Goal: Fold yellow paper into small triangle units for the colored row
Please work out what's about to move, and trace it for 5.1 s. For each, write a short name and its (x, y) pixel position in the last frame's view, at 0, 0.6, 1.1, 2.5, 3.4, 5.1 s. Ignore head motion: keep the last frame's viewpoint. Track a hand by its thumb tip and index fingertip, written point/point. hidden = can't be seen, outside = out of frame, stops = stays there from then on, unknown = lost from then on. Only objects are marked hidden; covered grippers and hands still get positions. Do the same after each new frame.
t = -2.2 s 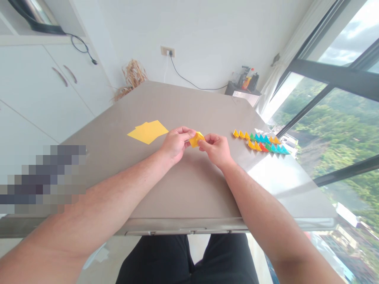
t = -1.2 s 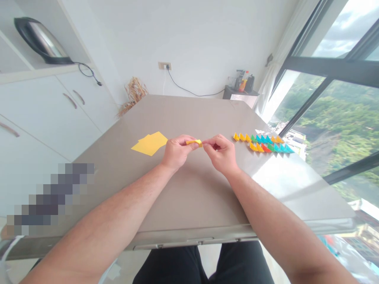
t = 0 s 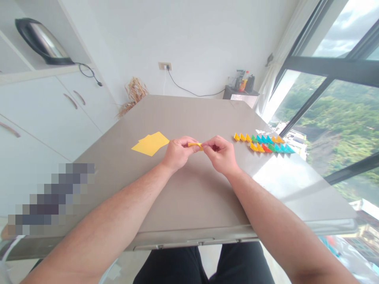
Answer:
folded yellow paper: (196, 145) (195, 146) (195, 146) (196, 146) (198, 142) (204, 146)
right hand: (205, 147)/(203, 150) (204, 147)/(202, 150) (204, 148)/(202, 150) (203, 143)/(203, 148) (205, 140)/(204, 143) (207, 138)/(207, 142)

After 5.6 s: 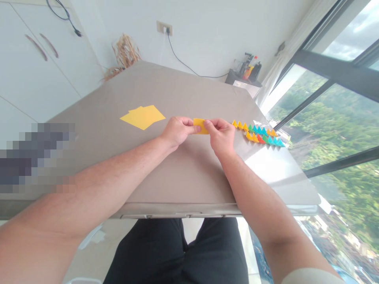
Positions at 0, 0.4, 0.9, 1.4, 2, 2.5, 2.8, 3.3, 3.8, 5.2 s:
folded yellow paper: (201, 126) (199, 125) (198, 131) (194, 129) (195, 121) (196, 120) (195, 118) (198, 123) (200, 123) (203, 123)
right hand: (205, 121)/(204, 126) (205, 123)/(205, 128) (202, 127)/(202, 129) (201, 130)/(200, 132) (198, 130)/(200, 134) (197, 130)/(202, 136) (198, 126)/(199, 126) (205, 127)/(208, 126) (203, 126)/(205, 126) (205, 129)/(204, 127)

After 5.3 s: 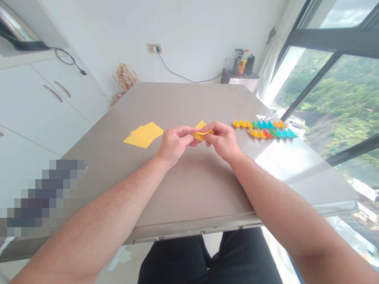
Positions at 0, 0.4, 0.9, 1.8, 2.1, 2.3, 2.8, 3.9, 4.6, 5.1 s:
folded yellow paper: (201, 131) (201, 131) (198, 129) (198, 128) (197, 129) (195, 128) (193, 128) (200, 130) stops
left hand: (197, 137)/(199, 131) (195, 136)/(197, 133) (192, 134)/(193, 130) (191, 134)/(190, 130) (194, 132)/(189, 132) (195, 132)/(186, 123) (195, 132)/(192, 128) (199, 134)/(195, 136) stops
right hand: (205, 136)/(203, 134) (203, 136)/(202, 135) (208, 135)/(200, 129) (207, 134)/(204, 132) (205, 136)/(200, 135) (201, 134)/(201, 122) (197, 133)/(199, 136) (199, 134)/(201, 138) (200, 136)/(202, 139) (202, 135)/(205, 140)

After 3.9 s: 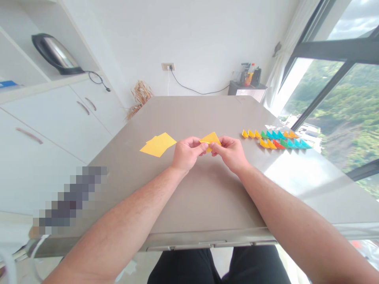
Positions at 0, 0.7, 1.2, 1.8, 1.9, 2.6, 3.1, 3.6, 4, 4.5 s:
right hand: (210, 145)/(211, 148) (210, 146)/(213, 149) (213, 146)/(215, 150) (211, 147)/(214, 152) (210, 148)/(214, 152) (208, 150)/(213, 155) (204, 149)/(209, 154) (207, 147)/(211, 154) (203, 148)/(213, 156) (211, 140)/(212, 155)

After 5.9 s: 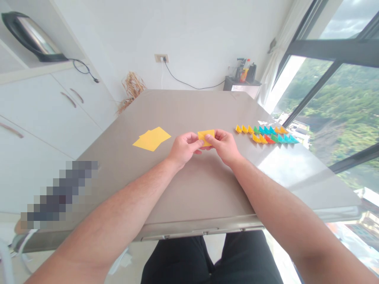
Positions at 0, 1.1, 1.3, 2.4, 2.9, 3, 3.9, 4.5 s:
folded yellow paper: (206, 137) (203, 138) (203, 140) (199, 134) (198, 133) stops
left hand: (206, 140)/(201, 142) (202, 140)/(199, 140) (204, 141)/(200, 142) (198, 134)/(196, 132) (199, 135)/(196, 132) (199, 135)/(196, 132) (198, 134)/(194, 133) (197, 135)/(193, 131)
right hand: (205, 134)/(204, 138) (205, 137)/(207, 141) (205, 136)/(208, 144) (201, 144)/(197, 140) (201, 146)/(194, 138) (201, 146)/(193, 137) (214, 128)/(218, 145) (210, 137)/(209, 137)

